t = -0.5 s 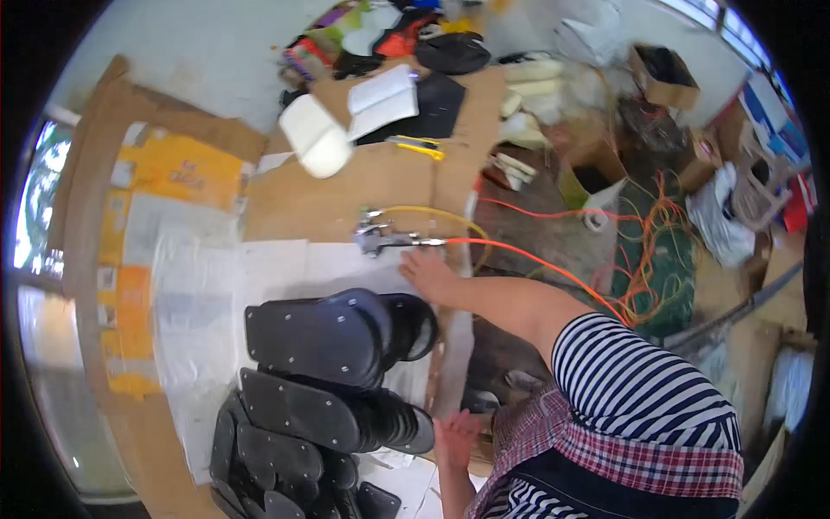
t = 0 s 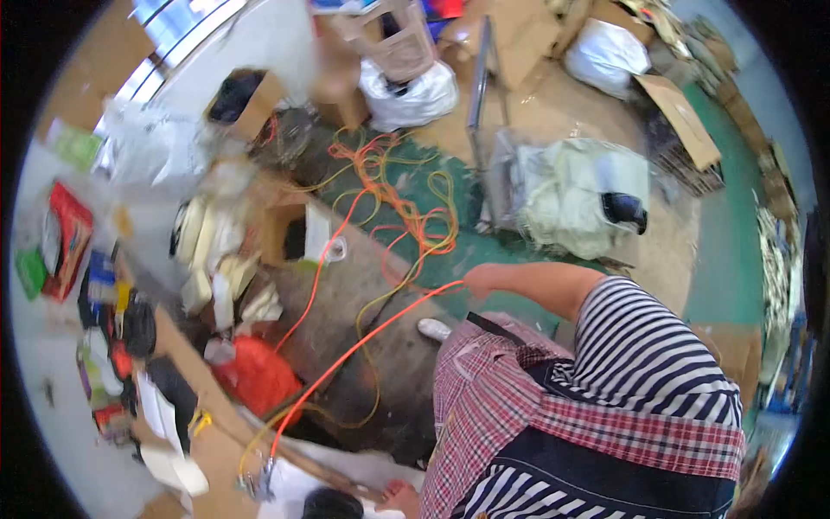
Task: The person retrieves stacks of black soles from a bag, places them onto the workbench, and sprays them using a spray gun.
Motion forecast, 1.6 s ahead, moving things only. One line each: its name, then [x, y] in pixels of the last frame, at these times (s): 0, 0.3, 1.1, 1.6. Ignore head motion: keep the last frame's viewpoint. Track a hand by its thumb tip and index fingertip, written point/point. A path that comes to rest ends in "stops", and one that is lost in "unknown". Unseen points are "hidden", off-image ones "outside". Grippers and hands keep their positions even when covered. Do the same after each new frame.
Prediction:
metal platform cart with tubular handle: [532, 195] [532, 195] [574, 65] [568, 23]
left hand: [364, 503]/[377, 483] [347, 479]/[353, 467] [371, 306]/[387, 298] [387, 279]/[400, 281]
right hand: [477, 297]/[475, 293] [507, 206]/[500, 187] [456, 111]/[458, 110] [477, 41]/[481, 42]

